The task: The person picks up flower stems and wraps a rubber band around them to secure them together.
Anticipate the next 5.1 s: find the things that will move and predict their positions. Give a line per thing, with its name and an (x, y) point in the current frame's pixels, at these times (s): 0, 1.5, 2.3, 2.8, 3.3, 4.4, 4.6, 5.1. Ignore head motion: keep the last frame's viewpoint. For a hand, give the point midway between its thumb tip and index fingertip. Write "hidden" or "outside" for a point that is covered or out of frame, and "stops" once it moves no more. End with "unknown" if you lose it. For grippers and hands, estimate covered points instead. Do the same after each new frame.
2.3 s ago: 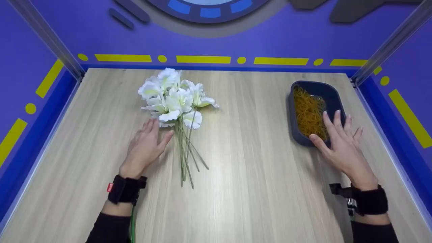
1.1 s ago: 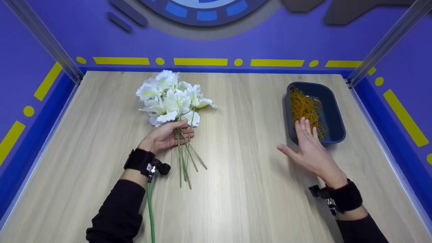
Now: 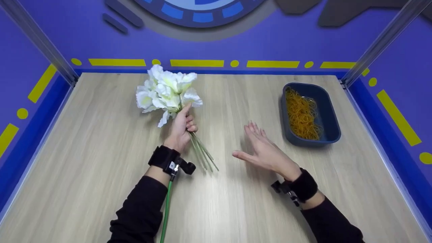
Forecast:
bunch of white flowers with green stems: (173, 101) (175, 119) (170, 121) (165, 121) (163, 120) (146, 119) stops
left hand: (190, 113) (201, 125) (195, 124) (190, 123) (187, 122) (169, 117) stops
right hand: (242, 141) (224, 154) (229, 155) (226, 155) (226, 154) (270, 133) (290, 126) (302, 138)

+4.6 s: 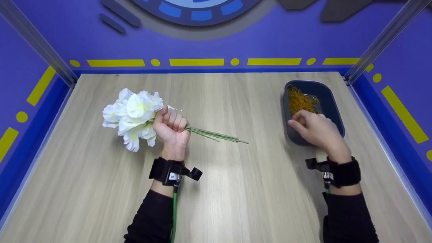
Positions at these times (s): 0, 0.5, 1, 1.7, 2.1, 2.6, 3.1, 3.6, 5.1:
bunch of white flowers with green stems: (145, 121) (146, 121) (146, 121) (148, 120) (147, 120) (148, 120) (149, 119) (149, 119) (164, 118)
yellow rubber band: hidden hidden hidden hidden hidden (290, 124) (261, 129) (248, 147) (239, 146)
left hand: (169, 118) (170, 119) (171, 119) (172, 118) (172, 118) (173, 118) (173, 118) (174, 118) (187, 120)
right hand: (292, 126) (305, 137) (313, 137) (318, 118) (317, 107) (293, 122) (272, 130) (253, 139) (239, 137)

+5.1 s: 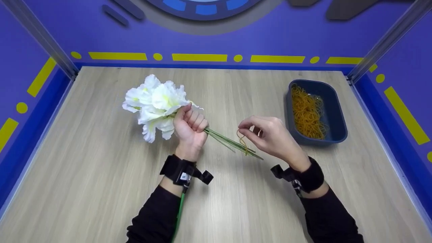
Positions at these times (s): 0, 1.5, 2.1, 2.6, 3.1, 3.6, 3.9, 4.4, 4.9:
bunch of white flowers with green stems: (167, 113) (147, 117) (150, 115) (166, 112) (162, 115) (151, 116) (148, 116) (146, 115) (152, 112)
yellow rubber band: (242, 142) (217, 140) (221, 140) (237, 140) (234, 144) (226, 141) (221, 138) (218, 140) (222, 137)
left hand: (191, 115) (173, 116) (179, 116) (193, 119) (190, 118) (176, 116) (174, 115) (174, 116) (181, 117)
right hand: (242, 133) (221, 163) (228, 158) (249, 129) (234, 138) unknown

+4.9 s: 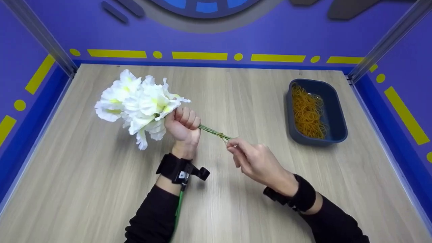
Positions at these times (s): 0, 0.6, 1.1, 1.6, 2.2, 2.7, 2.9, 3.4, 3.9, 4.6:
bunch of white flowers with green stems: (151, 111) (160, 108) (160, 109) (155, 114) (137, 115) (130, 113) (132, 111) (138, 104) (135, 108) (143, 101)
yellow rubber band: (222, 136) (235, 141) (236, 142) (233, 141) (218, 134) (216, 133) (218, 133) (225, 135) (224, 133) (225, 139)
left hand: (181, 116) (187, 116) (188, 117) (183, 117) (165, 113) (162, 114) (164, 113) (171, 111) (168, 111) (172, 109)
right hand: (231, 152) (248, 133) (246, 132) (238, 137) (222, 151) (229, 152) (237, 149) (253, 144) (255, 144) (256, 147)

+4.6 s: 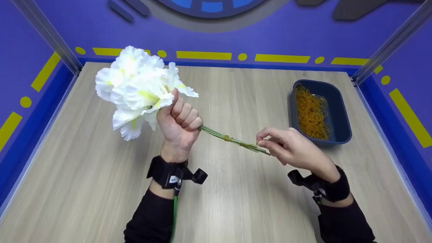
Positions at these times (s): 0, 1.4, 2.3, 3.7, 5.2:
bunch of white flowers with green stems: (149, 100) (167, 106) (168, 106) (191, 95) (242, 78)
yellow rubber band: (229, 139) (236, 145) (235, 144) (235, 151) (240, 139)
left hand: (177, 109) (193, 113) (194, 112) (215, 108) (240, 115)
right hand: (261, 147) (243, 145) (241, 150) (237, 158) (241, 147)

